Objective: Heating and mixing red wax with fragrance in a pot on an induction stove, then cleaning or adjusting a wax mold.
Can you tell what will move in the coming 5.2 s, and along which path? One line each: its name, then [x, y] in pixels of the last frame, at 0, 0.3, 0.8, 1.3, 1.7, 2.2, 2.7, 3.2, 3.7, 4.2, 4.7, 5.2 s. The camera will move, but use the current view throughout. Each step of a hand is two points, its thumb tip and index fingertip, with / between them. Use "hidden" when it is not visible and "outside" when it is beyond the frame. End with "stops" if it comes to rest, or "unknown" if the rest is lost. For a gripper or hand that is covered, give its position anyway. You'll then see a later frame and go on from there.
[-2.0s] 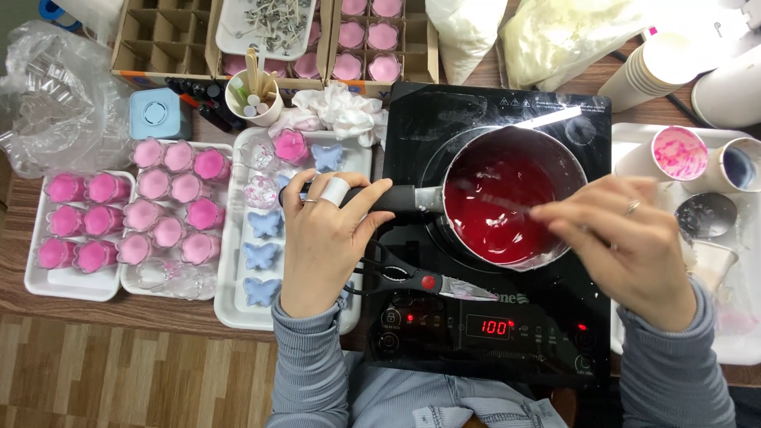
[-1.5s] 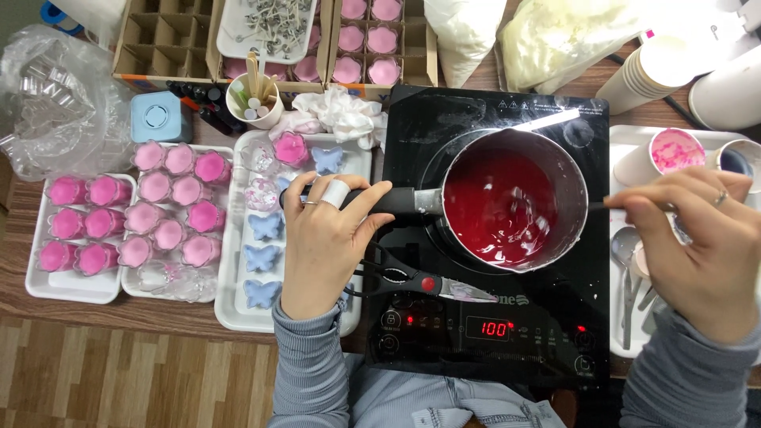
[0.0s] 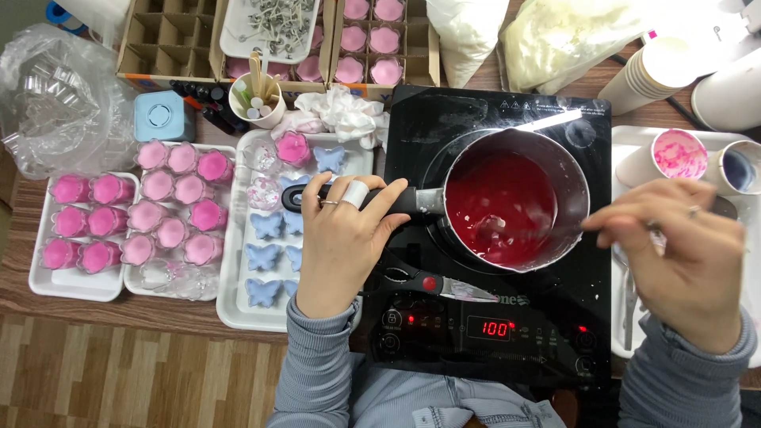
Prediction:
long metal spoon: [571, 229] [572, 166] [528, 203] [527, 197] [580, 157] [620, 213] [634, 211] [527, 201] [590, 200] [514, 198] [545, 176] [549, 252]
right hand: [603, 220]/[590, 228] [610, 152]/[597, 165] [550, 205]/[546, 213] [563, 177]/[553, 192] [605, 140]/[597, 155] [655, 201]/[652, 203] [683, 191]/[674, 192] [554, 191]/[544, 194] [590, 195]/[599, 200] [529, 210]/[526, 205] [569, 171]/[564, 176] [580, 251]/[568, 247]

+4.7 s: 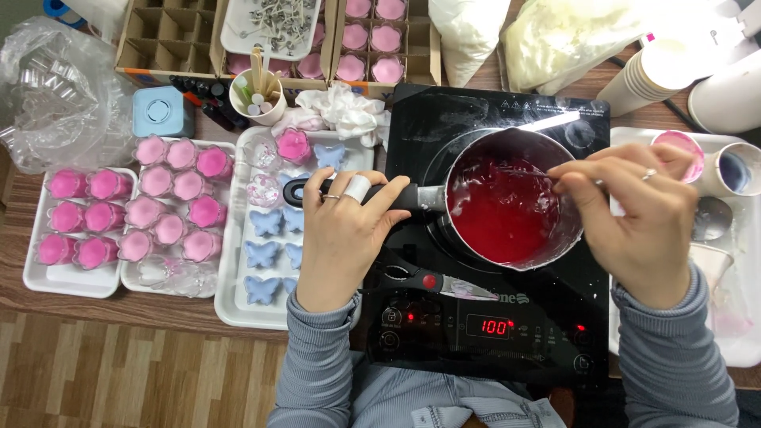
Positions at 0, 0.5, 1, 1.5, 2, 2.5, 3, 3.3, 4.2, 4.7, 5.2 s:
long metal spoon: [545, 175] [547, 249] [558, 177] [565, 246] [516, 200] [575, 210] [524, 234] [549, 247] [578, 232] [546, 183] [526, 218]
right hand: [568, 169]/[563, 175] [577, 249]/[566, 245] [584, 175]/[583, 179] [589, 256]/[579, 252] [543, 208]/[541, 204] [586, 217]/[584, 221] [554, 245]/[544, 237] [568, 258]/[560, 252] [591, 213]/[595, 227] [567, 183]/[562, 196] [549, 220]/[545, 219]

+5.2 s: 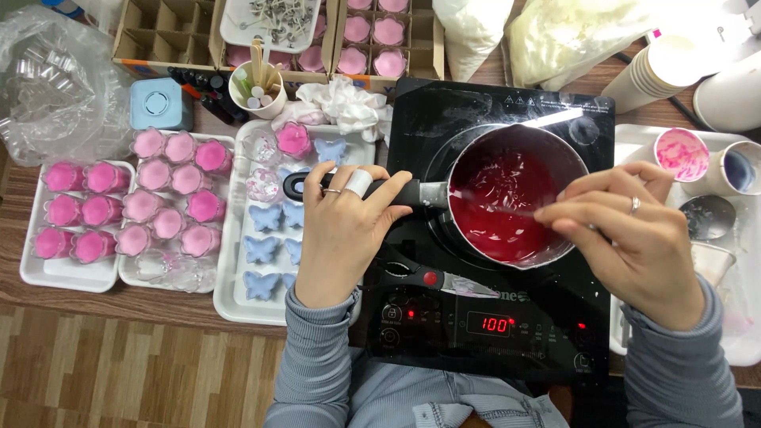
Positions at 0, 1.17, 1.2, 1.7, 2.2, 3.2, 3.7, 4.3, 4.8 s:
long metal spoon: [529, 214] [558, 214] [557, 215] [602, 197] [614, 193] [566, 211] [615, 200] [581, 188] [577, 212]
right hand: [553, 216]/[549, 214] [627, 185]/[606, 198] [629, 185]/[606, 199] [703, 195]/[672, 207] [717, 217]/[684, 216] [651, 184]/[630, 197] [726, 206]/[693, 213] [617, 187]/[611, 195] [626, 181]/[611, 192]

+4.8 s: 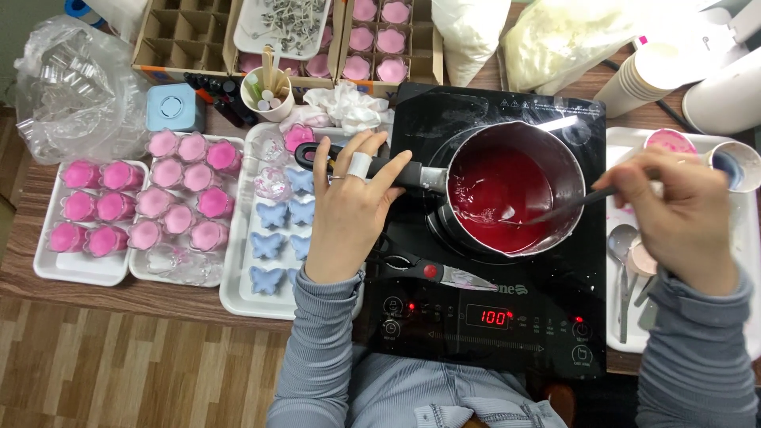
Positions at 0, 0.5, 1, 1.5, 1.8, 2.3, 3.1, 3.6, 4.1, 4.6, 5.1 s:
long metal spoon: [571, 206] [534, 178] [576, 167] [538, 169] [534, 173] [540, 163] stops
steel saucepan with black handle: [515, 189] [515, 189] [515, 187] [516, 187] [517, 188] [519, 173] stops
clear flower-shaped candle cup: [215, 202] [215, 202] [215, 202] [215, 202] [215, 202] [215, 202] [215, 202] [215, 202] [222, 199] [199, 196] [285, 226]
pink flower-shaped wax piece: [215, 202] [215, 202] [215, 202] [215, 202] [215, 202] [215, 202] [215, 202] [215, 202] [222, 199] [199, 194] [288, 223]
left hand: [398, 195]/[407, 153] [397, 191]/[407, 152] [397, 191]/[407, 151] [398, 191]/[407, 149] [401, 189]/[407, 148] [434, 202]/[439, 162] [288, 241]/[267, 212] [244, 218]/[165, 181] [241, 211]/[167, 174] [218, 205]/[114, 181] [315, 248]/[247, 208]
right hand: [614, 171]/[601, 183] [561, 162]/[556, 167] [619, 123]/[616, 138] [575, 122]/[574, 120] [575, 124]/[576, 119] [542, 147]/[549, 132] [305, 268]/[287, 242] [239, 215]/[214, 188] [243, 200]/[214, 173] [234, 197]/[206, 160] [321, 249]/[296, 187]

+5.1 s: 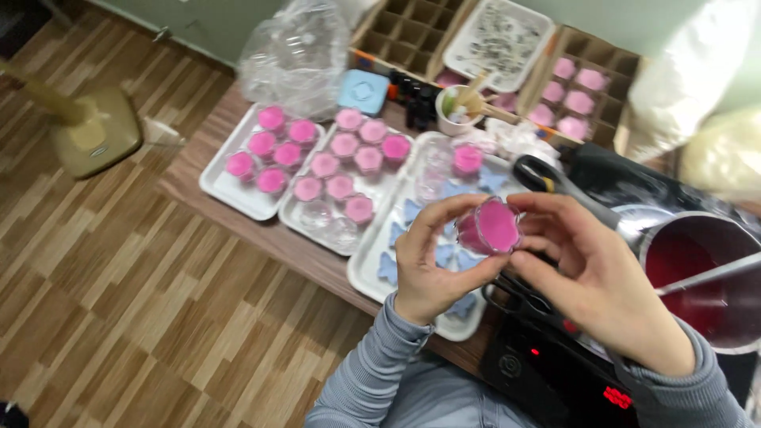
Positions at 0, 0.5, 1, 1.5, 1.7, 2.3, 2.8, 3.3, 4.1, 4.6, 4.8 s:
black scissors with red pivot: [564, 322] [564, 322] [523, 297] outside outside [731, 263] [749, 266] [758, 271] outside [757, 315] outside
clear flower-shaped candle cup: [489, 227] [531, 251] [543, 254] [657, 266] [694, 266] outside [758, 312] outside [736, 239] [723, 240] [720, 240]
pink flower-shaped wax piece: [493, 226] [535, 251] [546, 254] [661, 265] [697, 264] outside [760, 312] outside [739, 240] [726, 241] [724, 240]
left hand: [503, 257]/[470, 199] [532, 284]/[514, 219] [538, 294]/[522, 216] [650, 305]/[668, 232] [682, 307]/[701, 232] [753, 348]/outside [745, 353]/outside [745, 351]/outside [731, 274]/[758, 209] [707, 261]/[750, 210] [698, 259]/[743, 211]
right hand: [514, 260]/[510, 199] [503, 303]/[511, 289] [532, 306]/[552, 275] outside outside outside outside outside outside outside outside

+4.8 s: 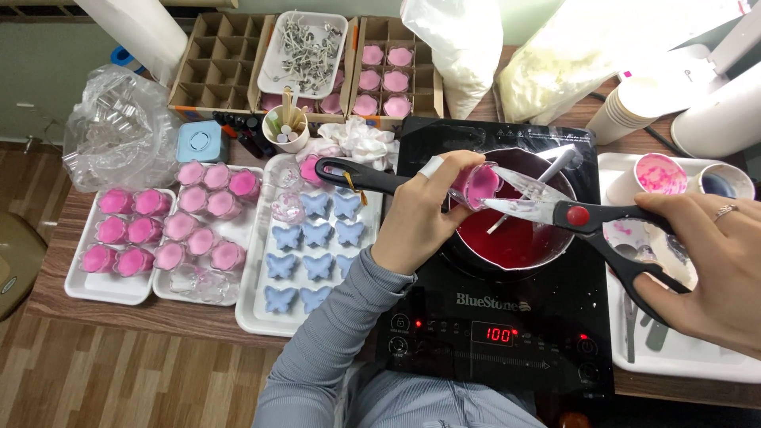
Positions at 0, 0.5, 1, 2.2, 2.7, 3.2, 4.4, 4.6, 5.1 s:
black scissors with red pivot: [579, 216] [578, 217] [576, 211] [560, 207] [560, 208] [565, 201] [580, 205] [563, 204] [547, 201]
clear flower-shaped candle cup: [477, 185] [479, 187] [485, 191] [492, 197] [493, 199] [491, 190] [483, 186] [482, 188] [475, 176]
pink flower-shaped wax piece: [479, 184] [482, 187] [487, 191] [492, 197] [493, 199] [493, 190] [508, 195] [503, 201] [496, 201]
left hand: [479, 205]/[478, 156] [481, 207]/[481, 158] [485, 210]/[489, 163] [490, 213]/[498, 166] [494, 218]/[498, 172] [488, 199]/[494, 159] [470, 169]/[483, 142] [468, 172]/[482, 142] [454, 169]/[471, 136]
right hand: [628, 273]/[639, 206] [653, 276]/[650, 213] [642, 263]/[644, 201] [621, 248]/[637, 208] [615, 247]/[639, 218] [620, 231]/[631, 199] [646, 243]/[645, 216] [620, 230]/[628, 204] [605, 212]/[606, 186]

